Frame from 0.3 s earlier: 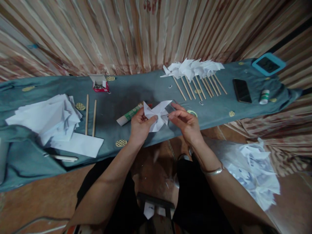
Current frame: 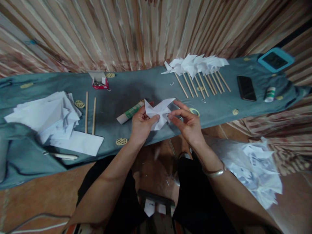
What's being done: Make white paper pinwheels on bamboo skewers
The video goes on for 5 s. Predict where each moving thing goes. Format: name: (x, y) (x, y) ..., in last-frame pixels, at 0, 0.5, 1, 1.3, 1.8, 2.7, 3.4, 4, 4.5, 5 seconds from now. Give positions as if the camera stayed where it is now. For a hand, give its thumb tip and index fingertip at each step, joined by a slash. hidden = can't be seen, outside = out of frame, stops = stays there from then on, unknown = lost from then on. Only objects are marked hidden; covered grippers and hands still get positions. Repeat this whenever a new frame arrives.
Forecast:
white paper pinwheel: (159, 113) (157, 111) (156, 110) (158, 111) (158, 111) (162, 116) (164, 117) (163, 115) (165, 113) (168, 112)
left hand: (160, 116)/(155, 105) (158, 113)/(152, 103) (157, 113)/(151, 103) (160, 114)/(154, 104) (160, 114)/(154, 104) (166, 118)/(159, 106) (166, 120)/(161, 106) (164, 117)/(159, 106) (160, 114)/(156, 102) (163, 116)/(164, 114)
right hand: (169, 117)/(169, 117) (171, 120)/(168, 120) (170, 116)/(168, 115) (164, 118)/(163, 116) (163, 118)/(163, 119) (166, 114)/(167, 116) (166, 114)/(169, 119) (168, 113)/(168, 107) (168, 114)/(173, 104) (169, 114)/(174, 104)

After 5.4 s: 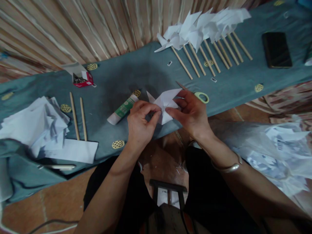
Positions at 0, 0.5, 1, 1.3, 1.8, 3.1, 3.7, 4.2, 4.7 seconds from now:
left hand: (159, 111)/(161, 113) (160, 111)/(160, 114) (158, 112)/(160, 114) (158, 112)/(159, 115) (162, 115)/(162, 118) (162, 116)/(162, 119) (162, 117)/(163, 119) (162, 116)/(162, 113) (164, 111)/(155, 98)

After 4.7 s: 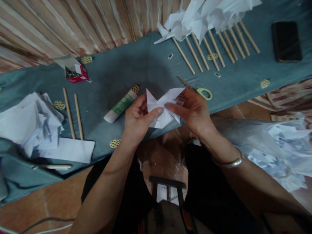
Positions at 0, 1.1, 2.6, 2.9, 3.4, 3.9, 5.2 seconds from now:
white paper pinwheel: (164, 107) (156, 105) (156, 106) (156, 105) (157, 106) (149, 101) (138, 101)
left hand: (164, 108)/(155, 95) (159, 105)/(156, 105) (160, 110)/(155, 106) (160, 108)/(154, 105) (160, 109)/(155, 105) (147, 104)/(141, 102) (139, 102)/(132, 100)
right hand: (164, 105)/(169, 96) (167, 112)/(165, 109) (162, 112)/(164, 108) (162, 112)/(163, 109) (163, 112)/(162, 109) (193, 95)/(191, 93) (167, 110)/(165, 112)

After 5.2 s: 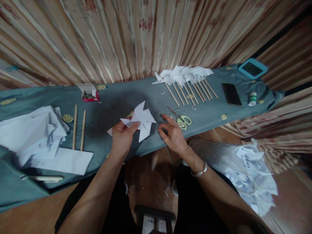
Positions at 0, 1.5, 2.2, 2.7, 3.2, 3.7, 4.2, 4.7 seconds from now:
white paper pinwheel: (141, 121) (149, 126) (150, 126) stops
left hand: (142, 122)/(136, 120) (150, 128)/(147, 125) (150, 129)/(147, 124) (151, 130)/(148, 125) stops
right hand: (161, 129)/(159, 131) (155, 132)/(151, 128) (155, 132)/(153, 130) (155, 132)/(153, 131) (154, 132)/(153, 131) (155, 133)/(153, 132) (154, 132)/(154, 132) (152, 131)/(157, 119)

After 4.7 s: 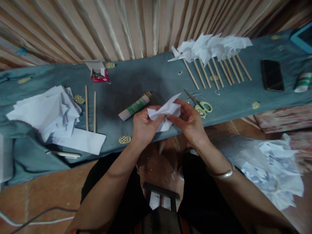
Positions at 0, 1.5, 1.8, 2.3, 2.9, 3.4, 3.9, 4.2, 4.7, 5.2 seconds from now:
white paper pinwheel: (165, 112) (164, 113) (164, 113) (164, 114) (167, 114) (167, 114) (168, 115) (171, 117) (172, 121) (176, 120)
left hand: (166, 115)/(163, 111) (165, 114)/(162, 112) (165, 115)/(162, 112) (165, 115)/(162, 112) (168, 116)/(163, 111) (170, 116)/(164, 111) (171, 117)/(166, 111) (173, 120)/(168, 113) (177, 126)/(169, 114) (134, 110)/(134, 104)
right hand: (166, 116)/(172, 102) (164, 115)/(171, 100) (165, 115)/(170, 102) (166, 115)/(170, 103) (167, 116)/(170, 105) (167, 115)/(172, 105) (169, 116)/(174, 105) (173, 120)/(177, 108) (173, 125)/(177, 110) (178, 124)/(184, 109)

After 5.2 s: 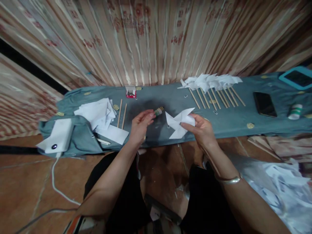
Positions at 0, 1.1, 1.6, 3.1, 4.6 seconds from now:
white paper pinwheel: (179, 123) (187, 122) (182, 140) (190, 136) (178, 126)
bamboo skewer: (124, 116) hidden (171, 134) (179, 137) (164, 148)
right hand: (180, 123)/(185, 117) (188, 123)/(192, 117) (189, 142)/(188, 128) (199, 137)/(196, 122) (180, 126)/(182, 122)

